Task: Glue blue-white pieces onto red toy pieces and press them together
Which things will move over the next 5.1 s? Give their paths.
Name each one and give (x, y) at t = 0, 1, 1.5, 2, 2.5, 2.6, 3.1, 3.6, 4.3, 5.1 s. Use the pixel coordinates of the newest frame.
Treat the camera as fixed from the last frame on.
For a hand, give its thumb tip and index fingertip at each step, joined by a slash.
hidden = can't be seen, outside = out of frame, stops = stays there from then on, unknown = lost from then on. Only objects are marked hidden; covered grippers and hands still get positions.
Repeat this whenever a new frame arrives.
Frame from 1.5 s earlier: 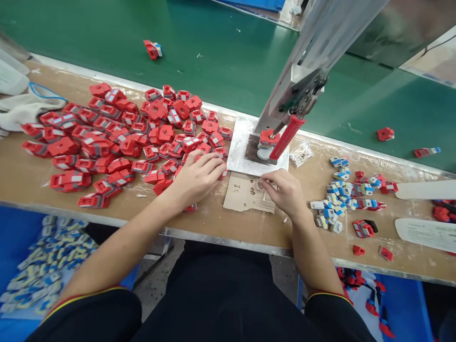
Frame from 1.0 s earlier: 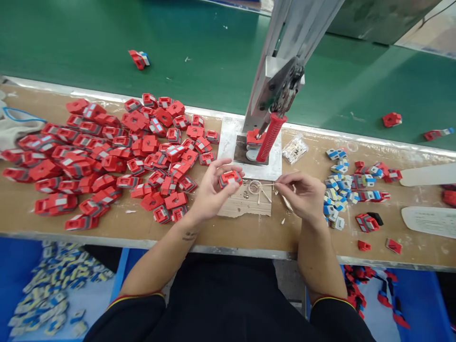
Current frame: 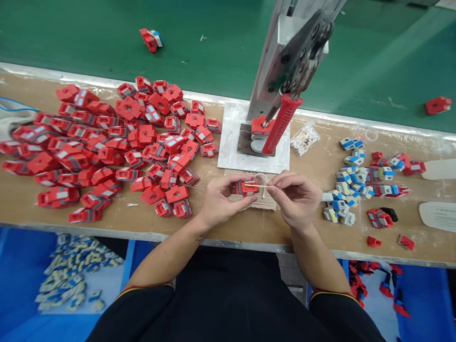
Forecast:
red toy piece: (247, 188) (240, 181) (239, 179) (244, 185) (243, 187) (243, 186) (242, 185) (237, 181) (241, 183) (241, 184)
cotton swab: (259, 186) (273, 180) (264, 178) (262, 185) (262, 182) (261, 181) (274, 180) (263, 178) (257, 186) (261, 185)
left hand: (260, 198)/(253, 181) (253, 190)/(245, 174) (252, 189)/(243, 172) (254, 194)/(248, 179) (254, 194)/(248, 179) (254, 194)/(248, 179) (252, 191)/(247, 179) (247, 186)/(242, 176) (251, 190)/(245, 182) (249, 189)/(246, 181)
right hand: (266, 186)/(273, 192) (277, 178)/(282, 185) (268, 178)/(268, 183) (270, 181)/(281, 187) (266, 179)/(275, 185) (268, 179)/(276, 185) (280, 179)/(289, 186) (267, 178)/(269, 184) (264, 184)/(274, 190) (266, 182)/(275, 189)

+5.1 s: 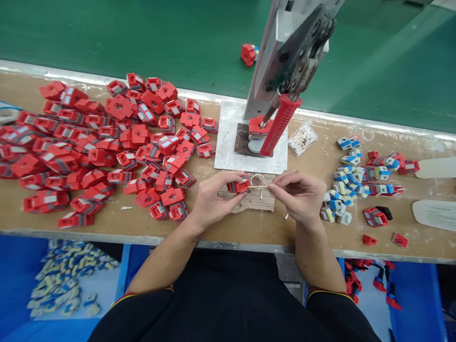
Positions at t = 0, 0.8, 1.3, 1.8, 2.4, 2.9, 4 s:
red toy piece: (238, 185) (226, 177) (231, 180) (234, 183) (253, 207) (251, 210) (252, 205)
blue-white toy piece: hidden hidden (340, 144) (327, 157) (293, 215) (283, 220) (266, 214)
left hand: (246, 190)/(244, 183) (234, 184)/(227, 165) (241, 188)/(234, 167) (245, 194)/(235, 169) (250, 219)/(261, 186) (249, 226)/(254, 196) (256, 240)/(243, 197)
right hand: (264, 184)/(273, 190) (375, 162)/(378, 159) (341, 147)/(334, 138) (320, 160)/(321, 156) (285, 235)/(297, 200) (276, 236)/(280, 204) (249, 216)/(274, 203)

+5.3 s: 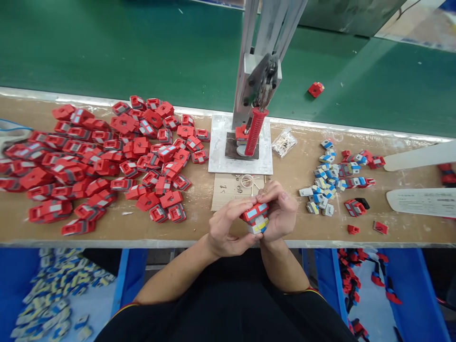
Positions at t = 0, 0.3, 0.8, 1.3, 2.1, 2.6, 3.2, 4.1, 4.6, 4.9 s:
red press lever handle: (254, 132) (254, 132) (254, 130) outside outside stops
assembled red and blue-white toy: (242, 134) (242, 134) (242, 134) (242, 134) (282, 143) (378, 174) (298, 100) (363, 89) stops
red toy piece: (254, 212) (255, 213) (227, 154) (225, 151) (224, 158) (234, 163) (207, 149) (221, 131) (234, 129) (240, 130)
blue-white toy piece: (260, 226) (260, 226) hidden hidden (226, 168) (230, 173) (211, 165) (226, 144) (236, 140) hidden
left hand: (266, 241)/(256, 204) (266, 239)/(256, 206) (231, 164)/(233, 156) (229, 163)/(228, 159) (233, 171)/(234, 159) (239, 177)/(237, 160) (211, 168)/(208, 146) (229, 151)/(220, 130) (238, 146)/(232, 126) (243, 146)/(239, 127)
right hand: (281, 191)/(260, 208) (277, 191)/(258, 209) (256, 166)/(246, 167) unknown

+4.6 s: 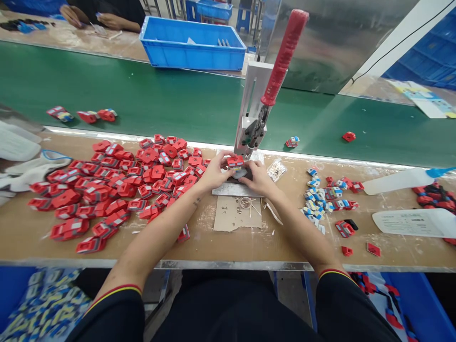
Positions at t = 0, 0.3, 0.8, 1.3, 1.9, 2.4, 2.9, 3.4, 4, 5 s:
red press lever handle: (285, 57) (285, 57) (285, 57) (281, 57) (258, 170) (254, 171) (249, 165) stops
red toy piece: hidden hidden hidden hidden hidden hidden hidden hidden (194, 159) (217, 197)
left hand: (238, 173)/(234, 157) (242, 172)/(239, 158) (239, 172)/(244, 160) (238, 170)/(242, 157) (240, 171)/(243, 157) (241, 172)/(243, 158) (244, 172)/(244, 158) (186, 166)/(188, 157) (188, 165)/(198, 159) (208, 179)/(219, 189)
right hand: (237, 179)/(238, 169) (242, 185)/(243, 172) (245, 181)/(248, 168) (271, 57)/(285, 14) (256, 177)/(253, 173) (248, 181)/(261, 177) (241, 175)/(251, 178) (283, 187)/(280, 191) (266, 193)/(266, 197) (252, 200)/(252, 203)

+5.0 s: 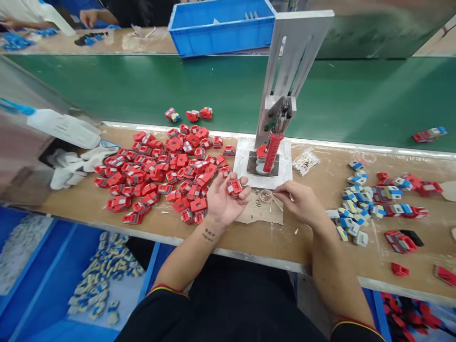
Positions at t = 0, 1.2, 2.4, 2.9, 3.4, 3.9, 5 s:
red toy piece: (234, 187) (250, 191) (256, 200) (248, 189) (247, 188) (253, 194) (253, 193)
left hand: (227, 167)/(237, 179) (255, 203)/(242, 188) (266, 212)/(256, 196) (258, 195)/(250, 186) (257, 193)/(249, 185) (261, 201)/(257, 192) (261, 199)/(256, 191)

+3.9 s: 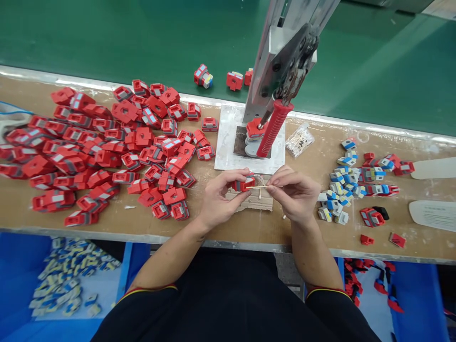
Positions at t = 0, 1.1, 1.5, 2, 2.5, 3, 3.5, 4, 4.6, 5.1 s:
red toy piece: (242, 183) (242, 183) (241, 181) (241, 184) (240, 185) (240, 184) (235, 177) (234, 173) (236, 175) (245, 183)
blue-white toy piece: (321, 197) (321, 197) (321, 197) (321, 197) (321, 197) (321, 197) (321, 197) (320, 197) (319, 198) (292, 204)
left hand: (251, 192)/(247, 181) (251, 190)/(246, 180) (249, 189)/(243, 179) (249, 188)/(247, 180) (249, 188)/(247, 180) (250, 190)/(246, 180) (245, 187)/(237, 167) (242, 184)/(230, 162) (241, 186)/(231, 163) (251, 197)/(245, 169)
right hand: (265, 186)/(270, 189) (266, 182)/(271, 186) (266, 184)/(268, 190) (271, 186)/(276, 191) (264, 187)/(267, 192) (269, 184)/(271, 191) (333, 179)/(334, 178) (293, 193)/(295, 191) (318, 199)/(312, 192) (280, 209)/(291, 197)

